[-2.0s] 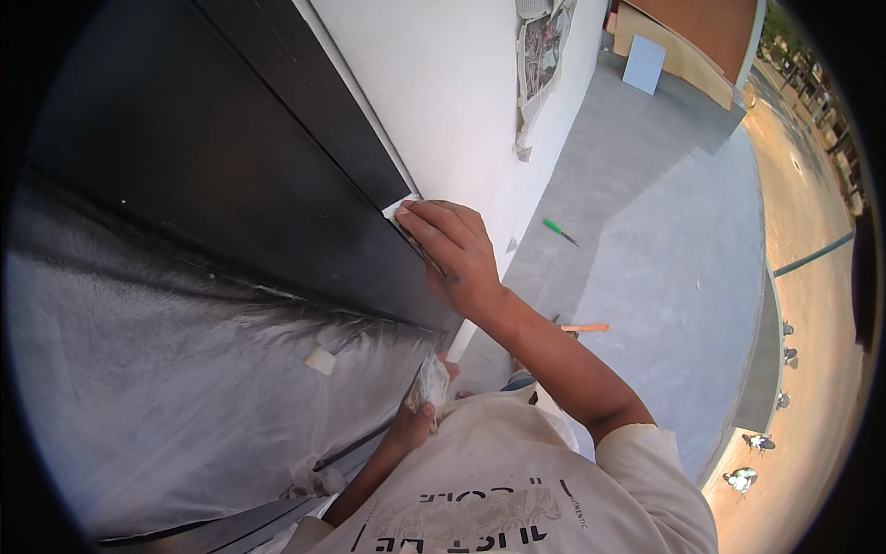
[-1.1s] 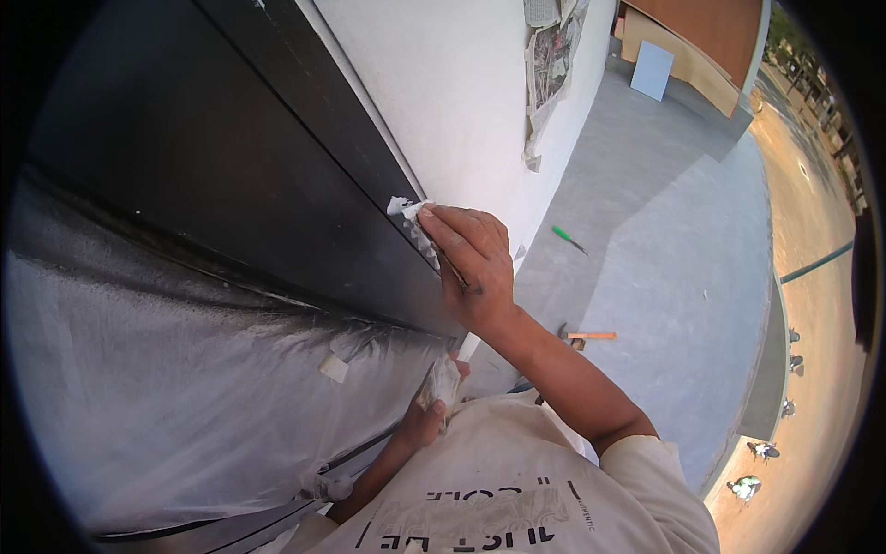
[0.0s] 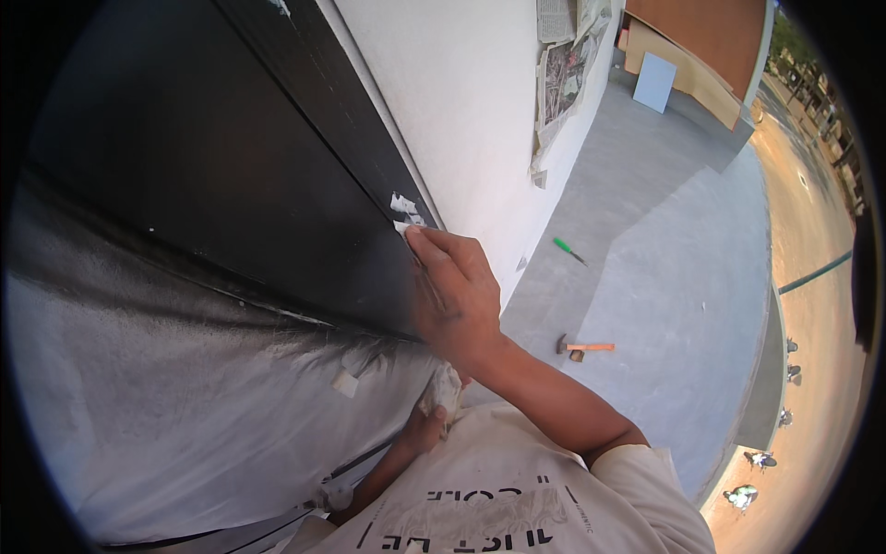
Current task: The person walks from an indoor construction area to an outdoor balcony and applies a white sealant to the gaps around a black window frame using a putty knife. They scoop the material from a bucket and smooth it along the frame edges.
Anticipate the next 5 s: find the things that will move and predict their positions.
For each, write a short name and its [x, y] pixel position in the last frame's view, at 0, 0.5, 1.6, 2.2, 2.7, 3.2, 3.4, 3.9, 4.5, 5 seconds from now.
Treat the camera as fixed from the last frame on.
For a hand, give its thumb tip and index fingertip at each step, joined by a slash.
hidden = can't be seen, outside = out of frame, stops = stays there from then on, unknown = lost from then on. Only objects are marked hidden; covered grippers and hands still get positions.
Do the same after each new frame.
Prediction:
small putty knife: [408, 238] [421, 244] [399, 208] [386, 193] [382, 194] [357, 147] [368, 188] [389, 205] [334, 144] [314, 122]
wide putty-smeared scraper: [442, 392] [443, 388] [449, 387] [450, 380] [455, 378] stops
left hand: [443, 407]/[452, 375] [443, 405]/[453, 362] [449, 405]/[460, 361] [450, 396]/[465, 369] [456, 396]/[464, 354] stops
right hand: [424, 267]/[415, 225] [447, 259]/[425, 235] [435, 235]/[400, 199] [404, 226]/[380, 187] [420, 222]/[379, 185] [385, 185]/[353, 140] [401, 215]/[374, 180] [430, 225]/[391, 197] [361, 173]/[335, 126] [357, 169]/[316, 106]

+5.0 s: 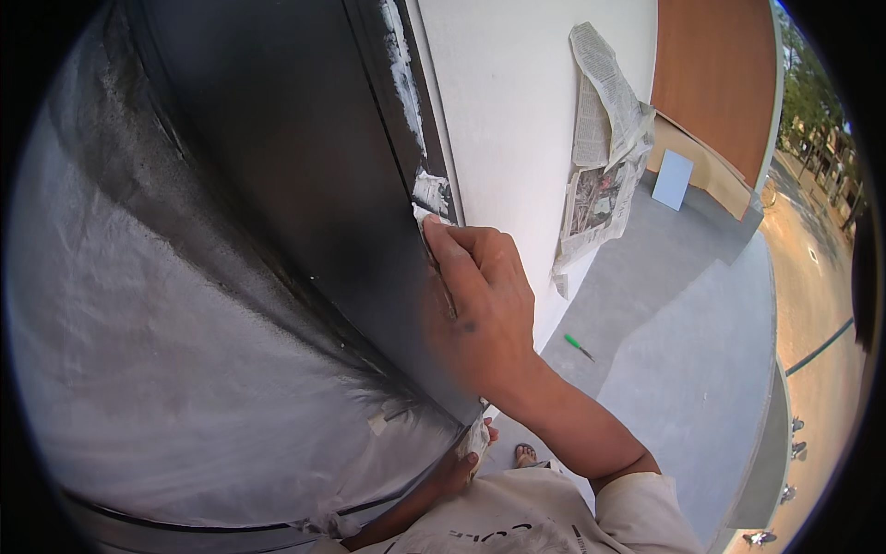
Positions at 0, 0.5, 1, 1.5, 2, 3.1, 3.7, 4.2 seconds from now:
small putty knife: [426, 230] [445, 241] [423, 215] [459, 213] [487, 144] [581, 531] outside hidden
wide putty-smeared scraper: [475, 440] [472, 441] [476, 436] [482, 441] [474, 450] outside outside [551, 545]
left hand: [478, 458]/[484, 425] [475, 453]/[484, 422] [477, 449]/[487, 422] [483, 453]/[491, 423] [468, 459]/[485, 425] outside outside [549, 553]/[545, 545]
right hand: [447, 269]/[434, 222] [474, 270]/[452, 233] [441, 252]/[425, 214] [484, 240]/[465, 203] [514, 163]/[485, 126] [585, 535]/[572, 535] outside [591, 550]/[576, 550]

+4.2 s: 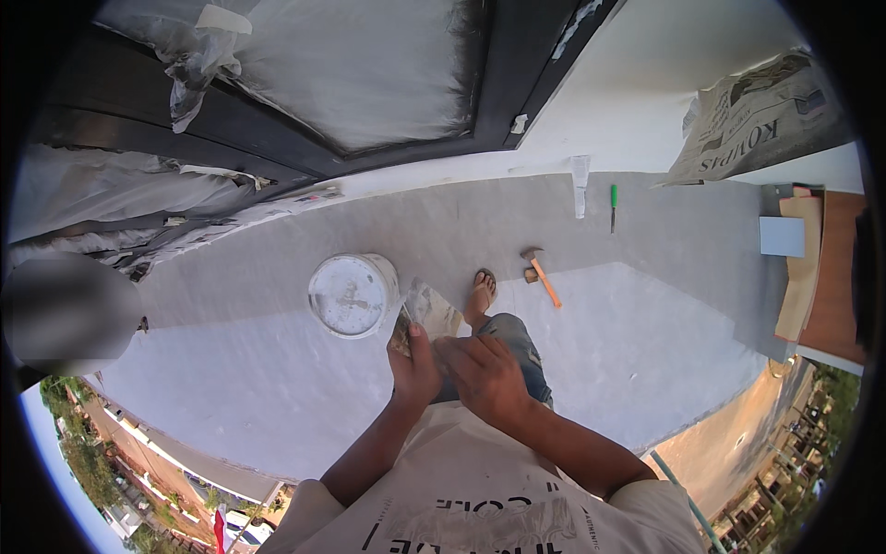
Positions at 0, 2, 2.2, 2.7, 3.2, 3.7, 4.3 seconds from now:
wide putty-smeared scraper: [426, 317] [346, 254] stops
left hand: [415, 325]/[420, 313] [338, 256]/[336, 255] stops
right hand: [456, 368]/[444, 348] [505, 156]/[513, 148] [502, 161]/[508, 152] [501, 154]/[511, 147] [505, 153]/[514, 145] [512, 145]/[524, 137] [505, 152]/[512, 142]

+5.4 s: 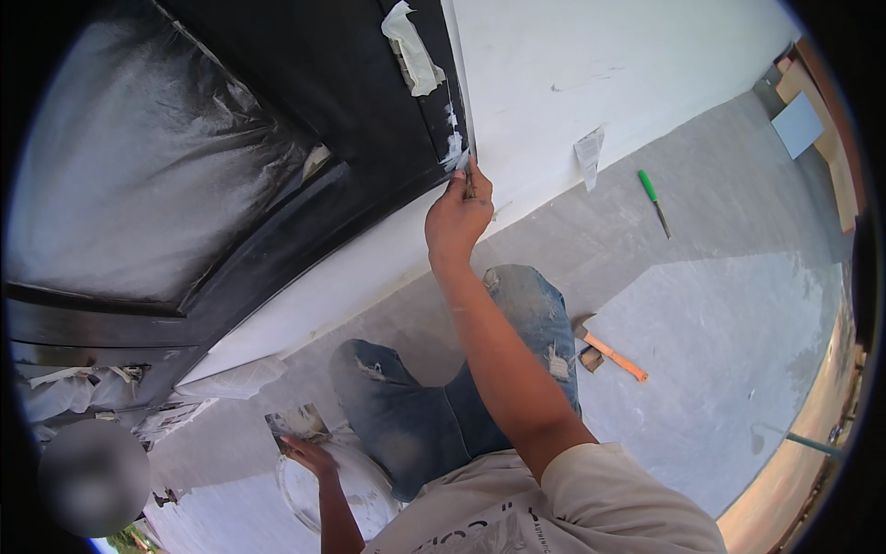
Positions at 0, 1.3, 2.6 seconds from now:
small putty knife: [464, 168] [448, 295] outside
wide putty-smeared scraper: [298, 427] [306, 418] outside
left hand: [281, 436]/[295, 432] [305, 425]/[317, 422] outside
right hand: [463, 172]/[469, 158] [448, 296]/[446, 285] outside

